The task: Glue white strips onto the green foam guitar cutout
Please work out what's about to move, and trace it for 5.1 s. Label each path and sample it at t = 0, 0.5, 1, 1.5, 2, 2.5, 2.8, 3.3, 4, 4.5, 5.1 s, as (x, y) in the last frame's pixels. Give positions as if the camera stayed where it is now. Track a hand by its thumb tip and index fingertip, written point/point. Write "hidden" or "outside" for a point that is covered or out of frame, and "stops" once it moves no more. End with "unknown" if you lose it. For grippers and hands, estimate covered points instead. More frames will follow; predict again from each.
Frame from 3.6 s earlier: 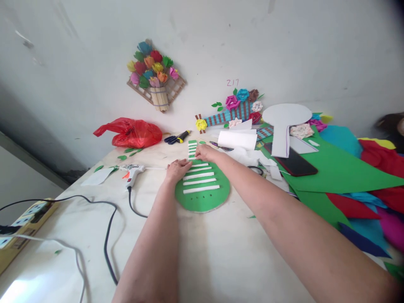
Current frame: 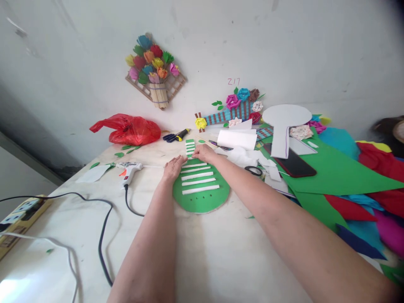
left hand: (182, 156)/(186, 157) (185, 158)/(186, 158) (183, 157)/(186, 157) (185, 158)/(186, 158) (186, 158)/(187, 156) (172, 151)/(179, 149) (169, 150)/(177, 148) (195, 153)/(195, 154) (202, 152)/(203, 154) (201, 148)/(201, 152) (204, 148)/(202, 155)
right hand: (193, 157)/(193, 157) (193, 157)/(193, 158) (194, 155)/(194, 158) (191, 153)/(194, 159) (193, 151)/(195, 158) (206, 150)/(204, 154) (208, 153)/(207, 154) (203, 154)/(208, 155) (203, 151)/(207, 154) (226, 134)/(227, 134) (239, 146)/(236, 129)

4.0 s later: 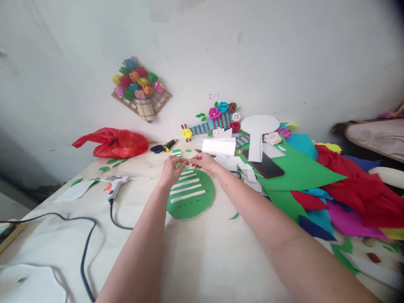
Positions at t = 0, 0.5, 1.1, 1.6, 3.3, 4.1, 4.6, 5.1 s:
white paper roll: (219, 146) (219, 146) (215, 146) (217, 134) (200, 142) stops
right hand: (188, 161)/(191, 163) (208, 144)/(209, 144) (222, 154)/(218, 139) (212, 144)/(225, 134) unknown

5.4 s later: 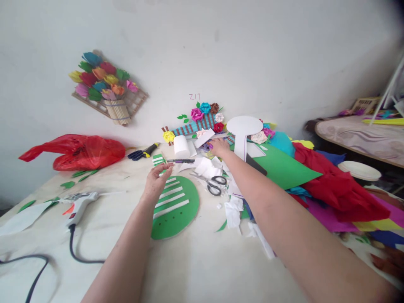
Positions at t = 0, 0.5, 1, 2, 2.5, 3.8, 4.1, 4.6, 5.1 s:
purple yarn: (206, 147) (206, 146) (197, 143) (164, 149) (148, 164) (160, 170) (162, 188) (127, 168) (179, 177)
left hand: (172, 168)/(173, 167) (172, 169)/(173, 166) (173, 167)/(173, 165) (157, 149)/(172, 157) (83, 129)/(129, 148) (145, 149)/(151, 154) (176, 164)/(178, 168) (106, 140)/(112, 157) (182, 163)/(184, 166)
right hand: (212, 149)/(210, 145) (205, 151)/(204, 150) (194, 135)/(193, 138) (186, 140)/(177, 140) (202, 159)/(201, 161) (188, 161)/(193, 167) (164, 159)/(174, 174) (193, 156)/(194, 160) (181, 165)/(181, 166)

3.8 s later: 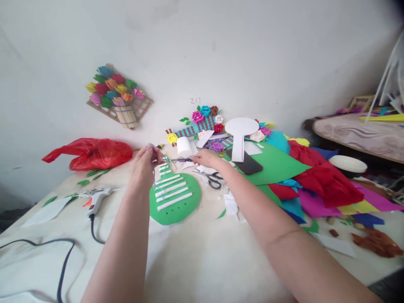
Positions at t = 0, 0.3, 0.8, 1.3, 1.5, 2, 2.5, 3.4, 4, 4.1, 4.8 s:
purple yarn: (170, 157) (175, 163) (145, 156) (182, 164) (181, 166) (185, 161) (191, 160) (199, 157) (201, 155) stops
left hand: (154, 147)/(159, 151) (180, 159)/(181, 163) (125, 139)/(129, 153) (185, 159)/(187, 162) (186, 159)/(185, 169) (182, 161)/(178, 167) (185, 167)/(183, 172) (199, 161)/(197, 159) (199, 156)/(199, 156) stops
right hand: (191, 158)/(195, 164) (171, 153)/(179, 166) (195, 154)/(196, 158) (184, 162)/(184, 163) (183, 164)/(184, 165) (204, 156)/(200, 152) (203, 153)/(201, 153) (203, 154)/(204, 157) (206, 150)/(206, 150) (206, 149)/(205, 150) (202, 154)/(204, 150)

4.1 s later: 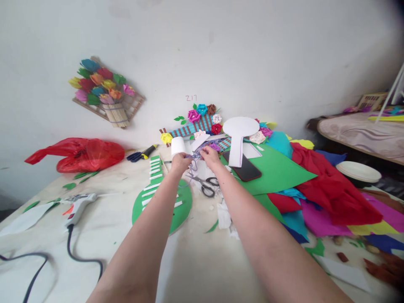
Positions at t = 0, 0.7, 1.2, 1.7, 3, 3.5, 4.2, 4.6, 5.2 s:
right hand: (200, 152)/(199, 152) (196, 157)/(199, 153) (199, 155)/(202, 150) (207, 154)/(206, 147) (199, 155)/(196, 156) (207, 152)/(205, 153) (201, 154)/(200, 155) (197, 155)/(197, 157) (196, 157)/(195, 158)

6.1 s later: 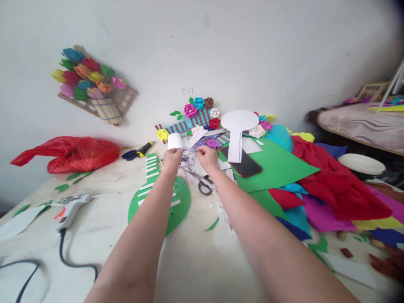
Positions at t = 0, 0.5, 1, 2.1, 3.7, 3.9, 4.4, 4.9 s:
purple yarn: (189, 157) (187, 153) (177, 149) (190, 159) (96, 172) (73, 175) (135, 169) (163, 164)
left hand: (183, 150)/(182, 153) (175, 144)/(177, 145) (153, 139)/(156, 139) (189, 156)/(187, 156) (46, 170)/(49, 167) (28, 182)/(33, 174) (126, 157)/(133, 158) (151, 144)/(164, 149)
right hand: (199, 152)/(195, 151) (201, 151)/(198, 151) (201, 150)/(198, 145) (192, 150)/(191, 151) (203, 153)/(197, 151) (203, 155)/(197, 152) (195, 152)/(193, 154) (166, 146)/(170, 160)

